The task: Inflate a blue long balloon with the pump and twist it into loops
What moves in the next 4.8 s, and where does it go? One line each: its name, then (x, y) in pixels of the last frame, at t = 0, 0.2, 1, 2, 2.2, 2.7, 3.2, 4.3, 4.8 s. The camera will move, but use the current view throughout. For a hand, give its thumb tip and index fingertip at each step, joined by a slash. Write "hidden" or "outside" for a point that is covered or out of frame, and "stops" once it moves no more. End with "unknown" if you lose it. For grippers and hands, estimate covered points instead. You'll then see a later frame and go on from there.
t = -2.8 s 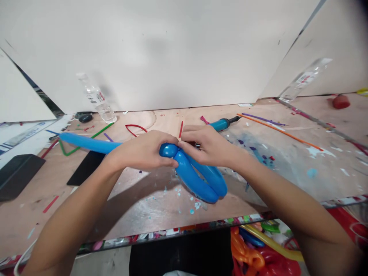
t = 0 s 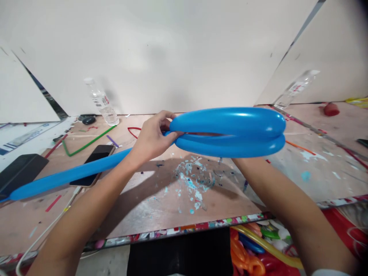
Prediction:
blue long balloon: (181, 130) (169, 118) (185, 121) (186, 133) (180, 127) (172, 127) (167, 118) (192, 119) (188, 101)
left hand: (181, 132)/(178, 121) (170, 121)/(165, 111) (181, 124)/(179, 111) (185, 127)/(182, 116) (193, 132)/(184, 120) (180, 125)/(177, 120) (174, 118)/(169, 111) (183, 135)/(174, 124) (181, 119)/(169, 113)

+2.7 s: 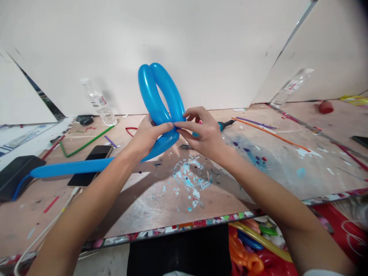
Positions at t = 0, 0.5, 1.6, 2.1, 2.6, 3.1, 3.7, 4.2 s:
blue long balloon: (168, 126) (163, 118) (188, 119) (184, 101) (189, 103) (200, 90) (184, 86) (179, 88)
left hand: (176, 125)/(173, 120) (170, 117)/(165, 111) (179, 134)/(171, 124) (177, 119)/(165, 113) (183, 122)/(173, 121) (182, 127)/(193, 149) (162, 105)/(159, 116) (151, 105)/(149, 96)
right hand: (181, 130)/(174, 127) (182, 130)/(179, 130) (203, 102)/(202, 103) (197, 72)/(193, 83) (193, 77)/(192, 89) (201, 87)/(181, 97) (182, 84)/(185, 83) (185, 83)/(191, 90)

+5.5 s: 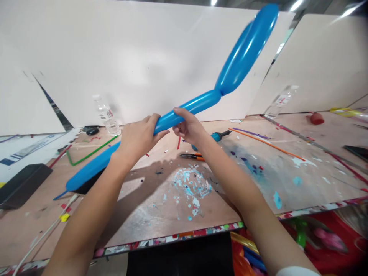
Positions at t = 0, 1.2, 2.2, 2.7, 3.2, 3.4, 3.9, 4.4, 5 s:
blue long balloon: (187, 110) (195, 102) (162, 120) (156, 125) (157, 129) (158, 128) (170, 120) (173, 130) (164, 143)
left hand: (166, 131)/(158, 119) (161, 134)/(158, 137) (147, 132)/(143, 116) (146, 128)/(142, 108) (150, 138)/(148, 105) (149, 136)/(149, 105) (146, 133)/(146, 123) (150, 136)/(153, 122) (153, 152)/(161, 126)
right hand: (174, 105)/(177, 115) (177, 123)/(168, 106) (181, 114)/(185, 97) (176, 134)/(166, 114) (179, 136)/(168, 121) (178, 133)/(170, 117) (209, 92)/(206, 84) (207, 92)/(189, 102) (179, 135)/(171, 133)

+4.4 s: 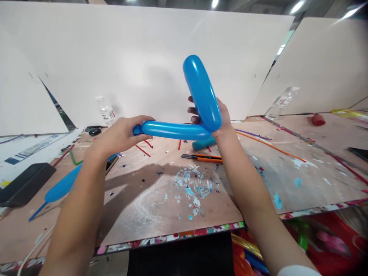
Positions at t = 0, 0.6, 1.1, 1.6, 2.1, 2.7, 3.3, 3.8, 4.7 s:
blue long balloon: (175, 131) (166, 143) (165, 111) (174, 120) (172, 120) (170, 116) (172, 99) (182, 46) (180, 117)
left hand: (153, 136)/(155, 123) (155, 152)/(163, 127) (152, 134)/(150, 111) (172, 139)/(166, 114) (171, 133)/(168, 119) (168, 135)/(162, 109) (164, 120)/(159, 96) (117, 92)/(101, 72) (165, 114)/(156, 113)
right hand: (208, 94)/(191, 104) (181, 136)/(173, 133) (217, 103)/(187, 91) (192, 101)/(178, 98) (191, 102)/(173, 104) (192, 98)/(171, 99) (167, 113)/(159, 108) (193, 79)/(200, 81) (178, 124)/(186, 133)

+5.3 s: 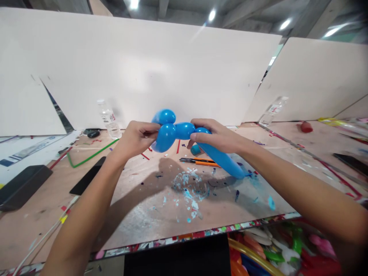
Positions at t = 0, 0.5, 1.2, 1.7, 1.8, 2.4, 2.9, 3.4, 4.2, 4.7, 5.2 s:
blue long balloon: (183, 131) (186, 143) (180, 140) (182, 144) (182, 144) (180, 153) (178, 159) (172, 157) (174, 157) (173, 151) (173, 149)
left hand: (157, 135)/(164, 135) (165, 150)/(174, 142) (162, 143)/(162, 140) (162, 146)/(153, 148) (161, 144)/(152, 146) (173, 149)/(174, 137) (173, 158)/(179, 143) (158, 151)/(160, 142) (169, 155)/(168, 149) (160, 151)/(166, 142) (169, 155)/(167, 149)
right hand: (188, 138)/(189, 140) (195, 155)/(184, 151) (198, 145)/(180, 144) (200, 157)/(193, 154) (200, 159)/(193, 156) (199, 175)/(200, 168) (193, 174)/(194, 169) (175, 163)/(175, 159) (177, 165)/(176, 160) (181, 159)/(187, 160) (175, 155)/(176, 157)

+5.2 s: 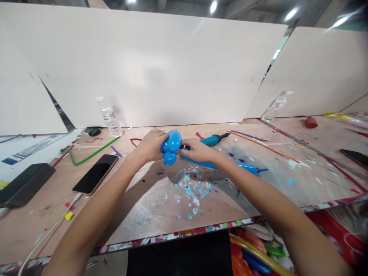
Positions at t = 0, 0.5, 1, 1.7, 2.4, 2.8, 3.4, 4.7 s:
blue long balloon: (174, 146) (177, 144) (179, 142) (170, 147) (173, 147) (174, 147) (176, 140) (181, 138)
left hand: (170, 152)/(168, 146) (163, 147)/(167, 139) (169, 143)/(178, 122) (165, 145)/(174, 134) (166, 151)/(176, 133) (156, 141)/(177, 136) (179, 153)/(178, 122) (167, 150)/(176, 127)
right hand: (176, 152)/(177, 154) (182, 151)/(175, 143) (186, 147)/(183, 132) (175, 145)/(177, 136) (180, 141)/(178, 134) (185, 133)/(177, 123) (186, 135)/(177, 123) (190, 143)/(192, 137)

